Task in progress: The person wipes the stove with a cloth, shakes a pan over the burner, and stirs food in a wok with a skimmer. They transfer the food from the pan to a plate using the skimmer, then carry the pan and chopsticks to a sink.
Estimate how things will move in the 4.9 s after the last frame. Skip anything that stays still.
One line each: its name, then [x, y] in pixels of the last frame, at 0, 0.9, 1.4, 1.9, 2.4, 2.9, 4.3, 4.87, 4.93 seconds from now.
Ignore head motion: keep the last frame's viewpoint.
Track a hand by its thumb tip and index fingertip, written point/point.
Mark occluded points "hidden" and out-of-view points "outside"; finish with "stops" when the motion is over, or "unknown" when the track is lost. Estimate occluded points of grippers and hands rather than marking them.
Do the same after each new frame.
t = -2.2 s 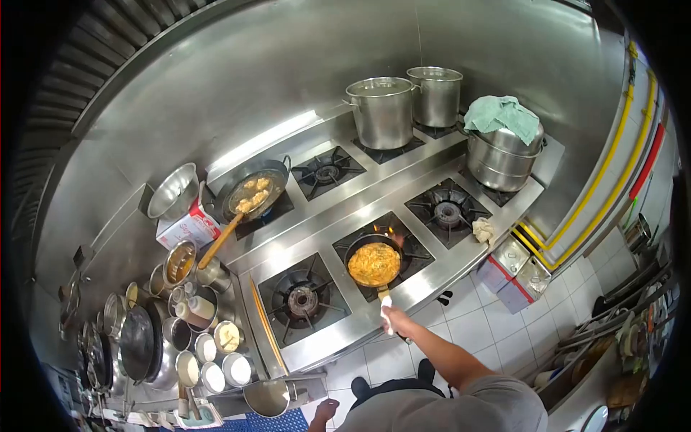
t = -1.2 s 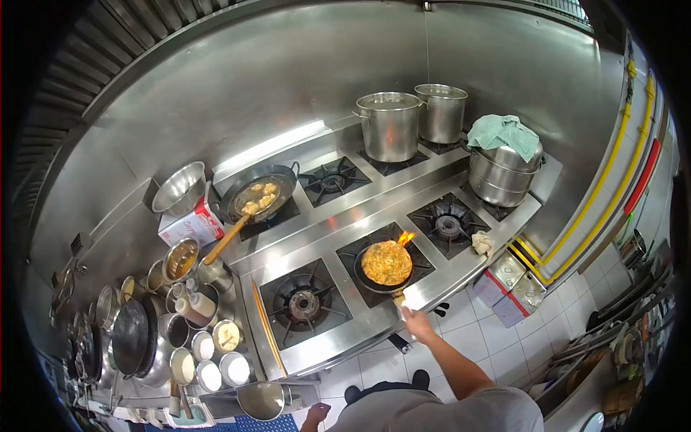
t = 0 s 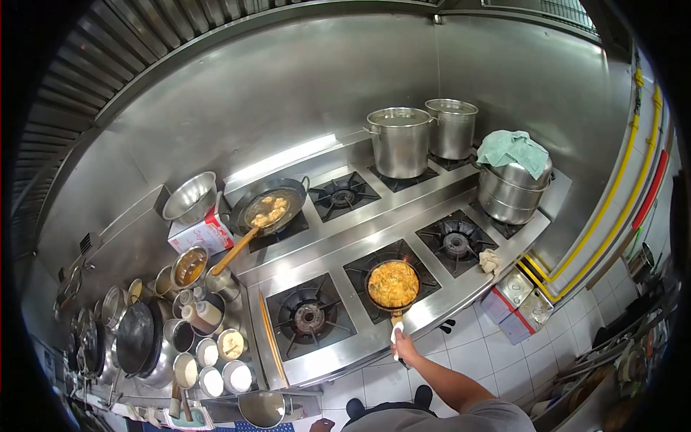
right hand: [398, 327]/[394, 337] [406, 319]/[402, 330] [405, 326]/[410, 328] unknown

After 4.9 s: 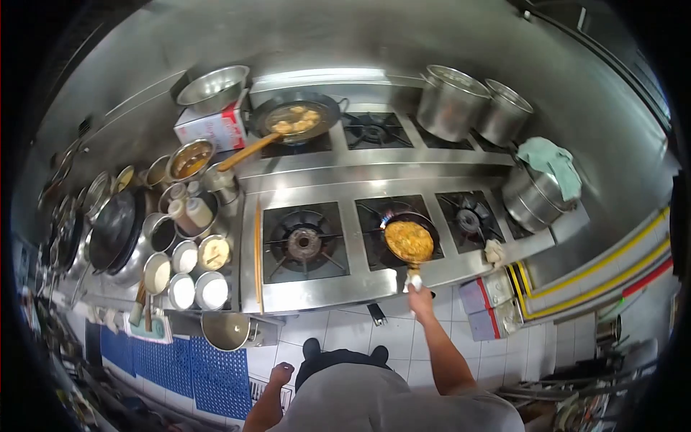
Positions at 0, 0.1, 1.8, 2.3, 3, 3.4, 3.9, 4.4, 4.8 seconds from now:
small black frying pan with cloth-wrapped handle: [410, 241] [406, 240] hidden [401, 233] stops
round golden omelette: [409, 241] [407, 238] hidden [401, 229] stops

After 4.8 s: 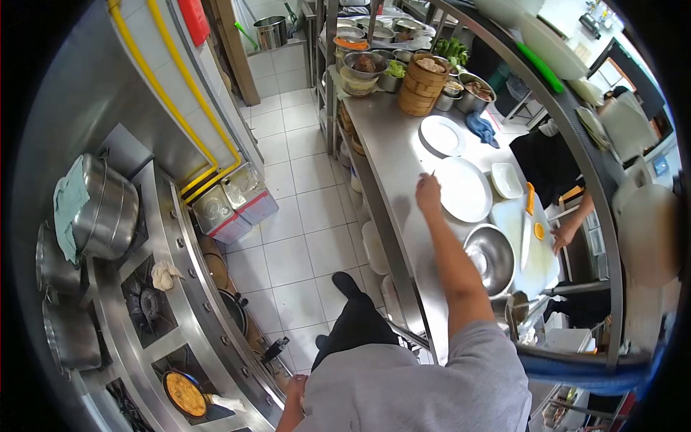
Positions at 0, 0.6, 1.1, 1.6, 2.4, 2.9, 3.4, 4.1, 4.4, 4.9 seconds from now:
small black frying pan with cloth-wrapped handle: [187, 395] [187, 395] [187, 395] [187, 396] [193, 398] [184, 379] [184, 393] stops
left hand: [305, 374]/[304, 376] [292, 312]/[287, 312] [297, 358]/[299, 361] [335, 392]/[339, 394] [307, 387]/[313, 387] [354, 352]/[358, 352] [313, 391]/[317, 389] [374, 402]/[378, 400] [381, 400]/[385, 397] outside
right hand: [420, 183]/[420, 178] [406, 166]/[407, 168] [294, 304]/[284, 301] [221, 407]/[231, 408] [203, 380]/[214, 372] [186, 353]/[196, 344] [205, 382]/[215, 378] [208, 385]/[212, 381] outside outside

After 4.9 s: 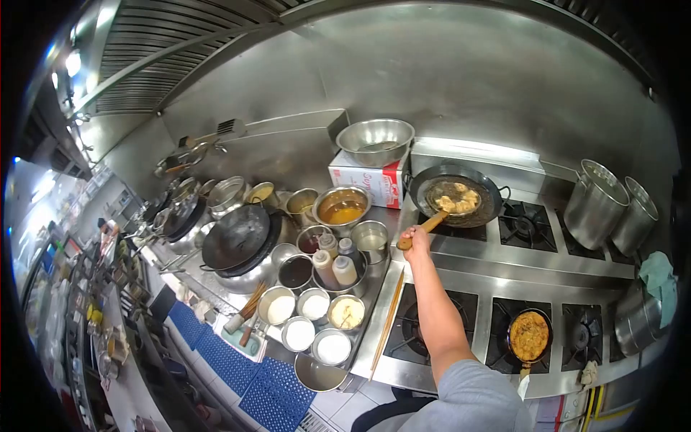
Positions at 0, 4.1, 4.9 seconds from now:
wire skimmer with wooden handle: [438, 218] [290, 217] [337, 266]
left hand: outside [248, 416]/[251, 416] [343, 362]/[346, 361]
right hand: [416, 223]/[414, 229] [272, 230]/[273, 232] [477, 386]/[476, 383]

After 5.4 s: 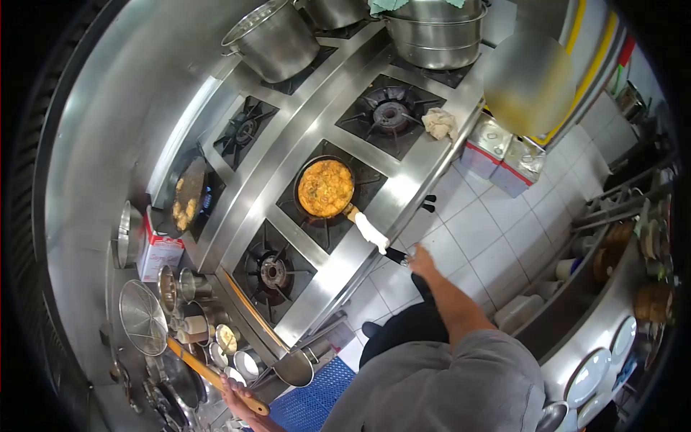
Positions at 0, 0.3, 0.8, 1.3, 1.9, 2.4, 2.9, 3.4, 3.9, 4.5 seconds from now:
small black frying pan with cloth-wrapped handle: [326, 189] [326, 189] [326, 189] [326, 189] [215, 177] [149, 185] [135, 183] [208, 160] [281, 210] [305, 230]
wire skimmer with wooden handle: [176, 347] [174, 358] [176, 360] [174, 327] [146, 267] [133, 254] [129, 248] [132, 252] [170, 259] [304, 254]
round golden omelette: [325, 187] [325, 187] [325, 187] [325, 187] [224, 171] [160, 175] [143, 213] [146, 215] [179, 196] [303, 198]
left hand: [220, 382]/[224, 377] [226, 404]/[230, 396] [242, 406]/[246, 404] [234, 372]/[240, 372] [174, 290]/[180, 291] [154, 268]/[159, 271] [142, 256]/[145, 256] [136, 256]/[139, 256] [197, 324]/[203, 317] [314, 307]/[333, 305]
right hand: [410, 255]/[416, 246] [366, 261]/[372, 247] [376, 252]/[380, 250] [381, 206]/[378, 227] [227, 226]/[235, 232] [159, 209]/[163, 213] [161, 197]/[161, 188] [241, 193]/[249, 200] [314, 248]/[323, 252] [424, 327]/[422, 333]

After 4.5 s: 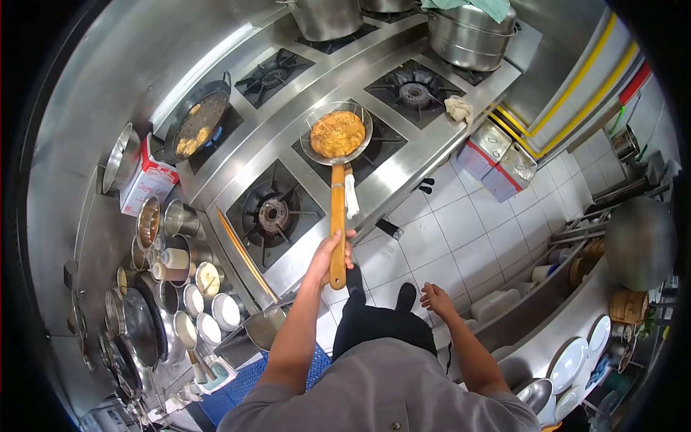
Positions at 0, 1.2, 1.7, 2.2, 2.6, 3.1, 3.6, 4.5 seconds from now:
wire skimmer with wooden handle: [338, 175] [316, 178] [333, 185] [338, 184] [325, 173] [312, 172] [311, 175] [322, 179]
left hand: [337, 230]/[354, 235] [292, 279]/[301, 286] [315, 267]/[329, 269] [315, 265]/[330, 268] [307, 297]/[315, 301] [281, 287]/[290, 287] [276, 293]/[284, 291] [279, 309]/[288, 309]
right hand: [427, 283]/[422, 292] [318, 232]/[324, 235] [333, 242]/[323, 246] [343, 237]/[327, 238] [318, 219]/[323, 229] [306, 227]/[313, 232] [305, 226]/[312, 229] [308, 211]/[310, 222]

